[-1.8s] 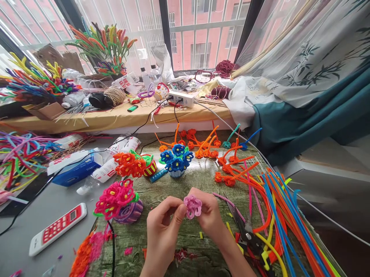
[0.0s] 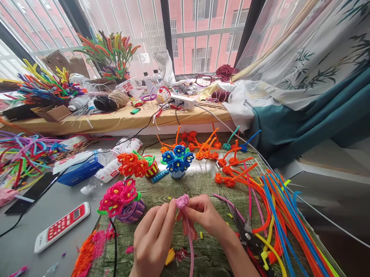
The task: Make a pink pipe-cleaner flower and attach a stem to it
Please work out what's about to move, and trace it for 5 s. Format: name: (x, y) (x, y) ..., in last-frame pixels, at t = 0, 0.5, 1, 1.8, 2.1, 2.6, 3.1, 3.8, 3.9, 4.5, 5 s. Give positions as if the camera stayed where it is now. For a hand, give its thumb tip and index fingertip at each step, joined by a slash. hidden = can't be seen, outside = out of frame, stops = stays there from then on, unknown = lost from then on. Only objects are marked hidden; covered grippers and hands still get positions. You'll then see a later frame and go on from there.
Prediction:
pink pipe-cleaner flower: (182, 202) (184, 202) (184, 210) (179, 200) (182, 200) (184, 200) (183, 194) (177, 206) (177, 208) (176, 203) (186, 204)
left hand: (171, 215)/(177, 207) (172, 210)/(176, 201) (180, 213)/(184, 216) (172, 206)/(177, 203) (173, 210)/(180, 203) (172, 213)/(181, 203) (176, 205)/(179, 198) (174, 203)/(173, 214) (174, 205)/(173, 217) (169, 201)/(173, 201) (184, 215)/(178, 204)
right hand: (182, 211)/(174, 225) (180, 208)/(180, 223) (184, 221)/(189, 234) (180, 207)/(189, 219) (182, 204)/(191, 221) (184, 204)/(192, 220) (183, 200)/(189, 214) (179, 210)/(184, 221) (179, 212)/(187, 222) (176, 208)/(185, 220) (182, 210)/(179, 216)

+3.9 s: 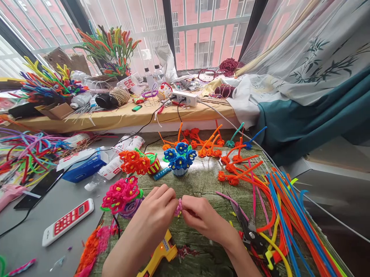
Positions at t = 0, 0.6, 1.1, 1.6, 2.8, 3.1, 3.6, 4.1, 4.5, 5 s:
pink pipe-cleaner flower: (179, 206) (178, 201) (189, 202) (182, 207) (186, 215) (184, 210) (179, 208) stops
left hand: (177, 203)/(176, 215) (172, 199)/(175, 199) (187, 213)/(180, 202) (189, 211)/(186, 209) (185, 214)/(189, 214) (183, 212)/(188, 211) (176, 211)/(182, 210) (177, 212)/(182, 211) stops
right hand: (182, 210)/(189, 219) (179, 206)/(188, 218) (185, 208)/(181, 214) (183, 210)/(178, 214) (179, 212)/(180, 223) (181, 210)/(178, 218) (182, 211)/(181, 210) (186, 205)/(188, 220) (184, 208)/(186, 219) (187, 205)/(187, 212)

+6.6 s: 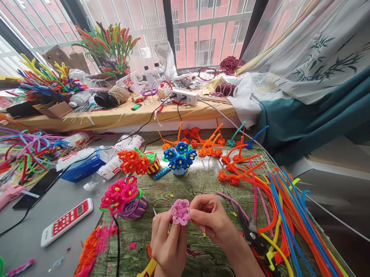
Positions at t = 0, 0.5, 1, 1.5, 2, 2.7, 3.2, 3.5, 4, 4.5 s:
pink pipe-cleaner flower: (180, 212) (180, 212) (178, 208) (178, 203) (177, 205) (178, 205) (182, 211) (176, 211) (175, 213) (180, 220)
left hand: (179, 217)/(186, 216) (178, 217)/(185, 220) (179, 216)/(184, 224) (181, 212)/(185, 214) (183, 212)/(184, 213) (182, 214)/(181, 214) (184, 216)/(184, 214) (180, 217)/(180, 220) (182, 218)/(180, 224) (185, 219)/(184, 230)
right hand: (189, 213)/(190, 220) (189, 211)/(190, 220) (178, 212)/(178, 205) (174, 213)/(173, 219) (174, 216)/(174, 224) (172, 220)/(177, 236) (180, 209)/(175, 221) (172, 220)/(172, 217) (174, 221)/(172, 226) (173, 224)/(172, 229)

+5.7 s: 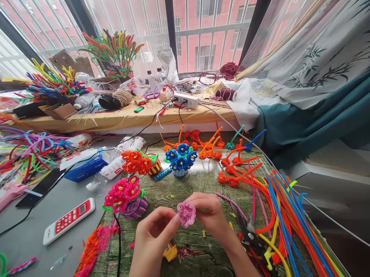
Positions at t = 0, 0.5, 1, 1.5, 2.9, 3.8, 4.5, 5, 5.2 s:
left hand: (183, 216)/(179, 222) (183, 219)/(181, 227) (183, 216)/(183, 224) (186, 217)/(184, 223) (186, 215)/(182, 226) (193, 224)/(192, 232) (174, 223)/(182, 212) (171, 226)/(184, 214) (172, 229)/(186, 216)
right hand: (185, 210)/(179, 215) (184, 212)/(180, 220) (184, 213)/(182, 219) (186, 212)/(183, 217) (184, 212)/(180, 220) (184, 211)/(180, 217) (186, 214)/(182, 219) (181, 220)/(179, 221) (181, 220)/(178, 221)

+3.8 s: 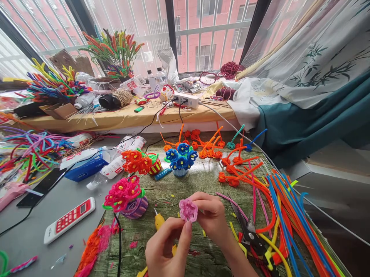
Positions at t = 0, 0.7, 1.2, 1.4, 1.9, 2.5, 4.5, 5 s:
pink pipe-cleaner flower: (188, 211) (188, 207) (184, 208) (184, 208) (188, 206) (168, 241) (168, 225) (171, 203)
left hand: (194, 224)/(192, 231) (174, 222)/(183, 212) (171, 226)/(185, 214) (173, 228)/(186, 215) (166, 229)/(170, 225) (153, 267)/(157, 266) (152, 235)/(156, 231) (169, 233)/(177, 229)
right hand: (185, 211)/(181, 217) (187, 213)/(183, 218) (182, 220)/(179, 220) (182, 220)/(178, 221) (184, 211)/(180, 214) (165, 251)/(164, 260) (160, 223)/(159, 226) (163, 215)/(164, 216)

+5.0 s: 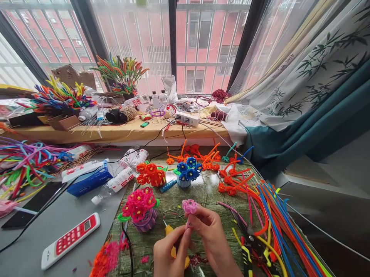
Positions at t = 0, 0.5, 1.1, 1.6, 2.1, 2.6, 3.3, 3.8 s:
pink pipe-cleaner flower: (190, 207) (189, 210) (188, 216) (189, 224) (195, 223) (196, 223) (196, 227) (194, 230)
left hand: (192, 232)/(195, 232) (190, 237)/(197, 245) (191, 229)/(188, 224) (188, 229)/(188, 229) (191, 233)/(193, 231) (189, 233)/(193, 233) (189, 235)/(194, 237) (186, 234)/(191, 238)
right hand: (187, 216)/(186, 219) (190, 220)/(185, 219) (188, 226)/(183, 230) (198, 238)/(199, 227) (196, 229)/(195, 225) (198, 232)/(194, 225) (198, 236)/(193, 230) (195, 242)/(192, 232)

